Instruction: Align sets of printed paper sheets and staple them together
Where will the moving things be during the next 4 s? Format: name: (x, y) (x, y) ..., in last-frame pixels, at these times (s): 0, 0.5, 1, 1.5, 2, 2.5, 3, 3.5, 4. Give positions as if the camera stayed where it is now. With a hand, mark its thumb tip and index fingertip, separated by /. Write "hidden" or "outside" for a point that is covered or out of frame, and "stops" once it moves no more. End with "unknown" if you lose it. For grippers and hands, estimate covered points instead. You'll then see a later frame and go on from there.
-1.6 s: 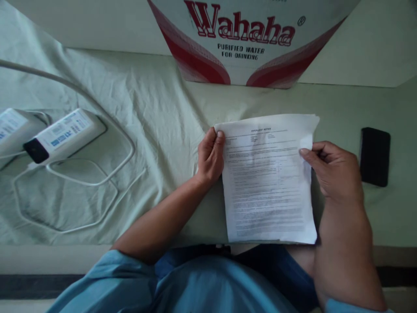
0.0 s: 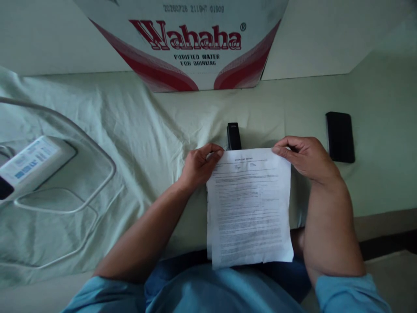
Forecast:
stack of printed white paper sheets: (250, 207) (247, 207) (250, 178) (237, 145) (253, 149) (254, 196) (252, 207) (244, 216) (243, 216)
left hand: (221, 152)/(222, 157) (223, 153)/(224, 156) (208, 138)/(207, 139) (200, 135)/(206, 137) (218, 148)/(224, 147) (210, 142)/(222, 146) (230, 162)/(227, 167) (231, 169)/(230, 175) (229, 163)/(230, 167)
right hand: (269, 148)/(273, 155) (268, 154)/(266, 150) (266, 153)/(262, 152) (265, 141)/(257, 141) (290, 132)/(279, 134) (274, 159)/(270, 165) (270, 167)/(265, 166) (256, 161)/(251, 162) (253, 166)/(256, 175)

